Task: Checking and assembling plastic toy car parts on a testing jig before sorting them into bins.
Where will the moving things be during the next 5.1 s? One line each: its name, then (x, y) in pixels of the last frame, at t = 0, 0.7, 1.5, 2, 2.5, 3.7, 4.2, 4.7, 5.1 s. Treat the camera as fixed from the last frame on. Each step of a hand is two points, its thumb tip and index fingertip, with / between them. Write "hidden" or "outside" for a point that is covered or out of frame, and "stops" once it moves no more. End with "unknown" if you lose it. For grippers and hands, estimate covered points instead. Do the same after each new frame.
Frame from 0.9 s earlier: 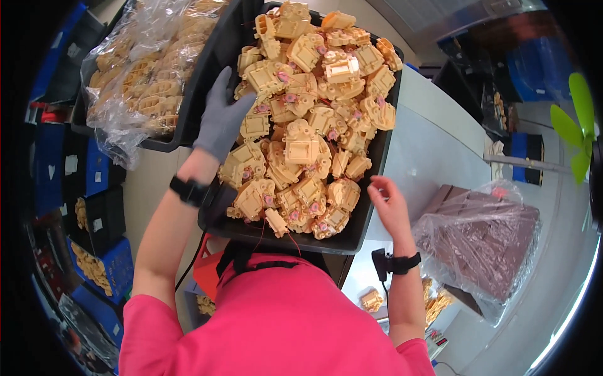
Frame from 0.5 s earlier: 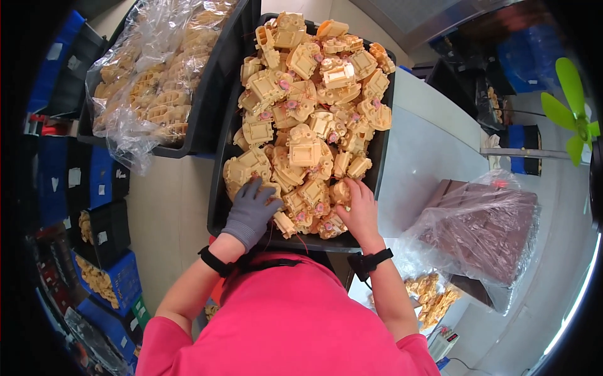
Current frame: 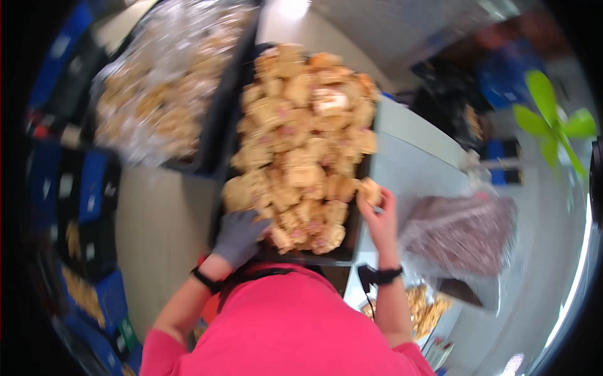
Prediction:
brown bin with clear plastic liner: (459, 240) (465, 247) (495, 245) hidden hidden hidden hidden hidden hidden
tan plastic toy car part: (370, 192) (375, 312) stops
left hand: (254, 241)/(265, 224) (218, 210)/(232, 187) (227, 289)/(233, 269) (241, 303)/(243, 287) (117, 325)/(70, 280) unknown
right hand: (358, 202)/(369, 190) (491, 289)/(483, 274) (532, 282)/(533, 276) unknown

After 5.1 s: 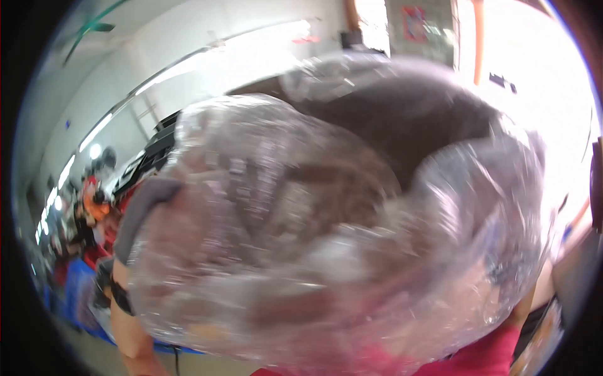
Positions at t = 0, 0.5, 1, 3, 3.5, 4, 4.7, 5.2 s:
brown bin with clear plastic liner: (339, 207) (330, 202) (341, 213) hidden (407, 190) hidden hidden hidden
left hand: (209, 212)/(211, 175) (331, 236)/(347, 216) (411, 251)/(422, 241) outside outside outside outside unknown
right hand: (504, 152)/(477, 143) (481, 115)/(455, 107) (517, 112)/(482, 110) (245, 356)/(248, 351) outside/(233, 375) (245, 366)/(244, 363) outside outside

